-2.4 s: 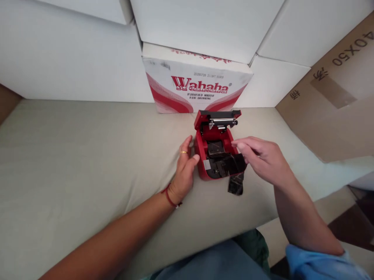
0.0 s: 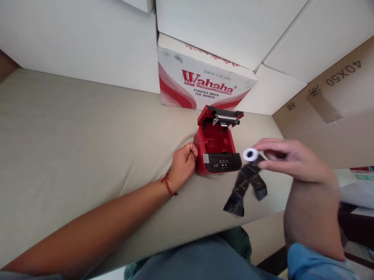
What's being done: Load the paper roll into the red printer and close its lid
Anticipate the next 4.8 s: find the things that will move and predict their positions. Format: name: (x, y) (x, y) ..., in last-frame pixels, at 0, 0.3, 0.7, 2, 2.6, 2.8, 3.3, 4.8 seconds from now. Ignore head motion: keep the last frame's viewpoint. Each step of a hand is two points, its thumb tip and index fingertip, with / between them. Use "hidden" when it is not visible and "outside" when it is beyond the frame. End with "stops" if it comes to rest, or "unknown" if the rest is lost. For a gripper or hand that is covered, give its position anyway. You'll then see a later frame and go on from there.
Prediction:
black paper roll with white core: (253, 157) (218, 140) (214, 141) (222, 160) (222, 160) (222, 160) (222, 160) (251, 166)
left hand: (192, 156)/(195, 158) (198, 155)/(202, 151) (215, 175)/(228, 170) (216, 174)/(227, 171) (213, 173)/(227, 167) (201, 154)/(199, 133) (205, 156)/(193, 124) unknown
right hand: (258, 164)/(252, 155) (220, 143)/(215, 137) (217, 139)/(211, 133) (239, 152)/(228, 148) (239, 161)/(227, 152) (241, 171)/(224, 166) (238, 171)/(226, 165) (251, 166)/(249, 165)

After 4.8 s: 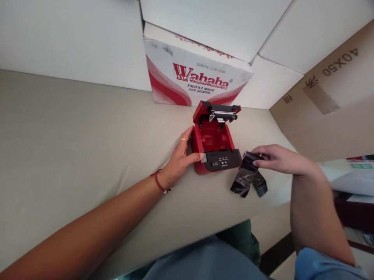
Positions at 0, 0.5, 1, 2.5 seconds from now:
black paper roll with white core: (259, 179) (251, 165) (228, 142) (214, 139)
black paper roll with white core: (251, 162) (236, 173) stops
right hand: (251, 162)/(249, 161) (256, 169)/(246, 164) (230, 144)/(222, 137) (259, 123)/(248, 113)

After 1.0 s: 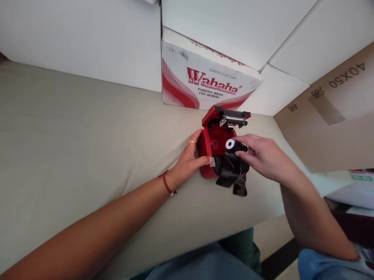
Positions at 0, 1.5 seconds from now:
black paper roll with white core: (236, 148) (223, 144)
right hand: (238, 150)/(229, 142) (268, 130)/(257, 120)

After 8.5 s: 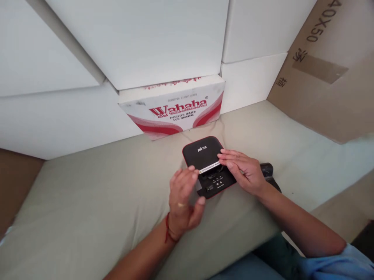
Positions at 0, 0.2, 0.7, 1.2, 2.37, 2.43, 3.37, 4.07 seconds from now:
black paper roll with white core: (268, 173) (268, 173) (268, 173) (268, 173) (268, 173) (268, 173) hidden (205, 164)
black paper roll with white core: (212, 173) (212, 173) (212, 173) (212, 173) (244, 155) (251, 152) (240, 190) (240, 190)
left hand: (201, 194)/(201, 176) (190, 185)/(198, 167) (196, 184)/(180, 159) (197, 182)/(186, 152) unknown
right hand: (227, 163)/(216, 162) (229, 167)/(217, 163) (239, 180)/(222, 183) (235, 185)/(221, 183) (240, 167)/(247, 163) (248, 165)/(258, 162) unknown

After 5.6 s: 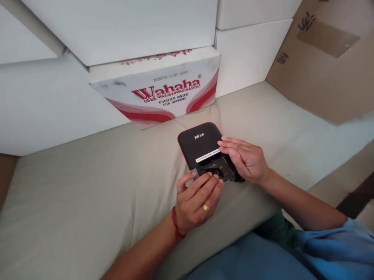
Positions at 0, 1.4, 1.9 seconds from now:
left hand: (214, 187)/(224, 185) (194, 172)/(181, 150) (196, 170)/(187, 144)
right hand: (230, 151)/(215, 151) (232, 186)/(221, 173) (230, 183)/(223, 176)

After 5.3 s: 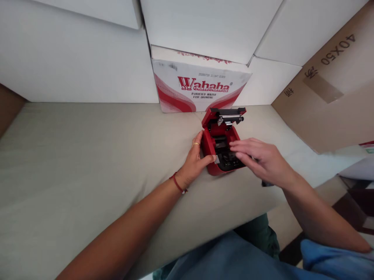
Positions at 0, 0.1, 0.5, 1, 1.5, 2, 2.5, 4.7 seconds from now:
black paper roll with white core: (220, 144) (220, 144) (220, 144) (220, 144) (220, 144) (220, 144) (220, 144) (250, 166)
left hand: (215, 155)/(205, 129) (214, 155)/(203, 129) (228, 172)/(238, 167) (228, 171)/(237, 168) (226, 171)/(242, 166) (226, 172)/(238, 169) (211, 155)/(203, 130) unknown
right hand: (236, 155)/(226, 151) (242, 167)/(232, 163) (246, 174)/(237, 168) (257, 103)/(236, 100) (250, 144)/(236, 142) (248, 150)/(236, 143) (249, 167)/(239, 155) (251, 164)/(245, 160)

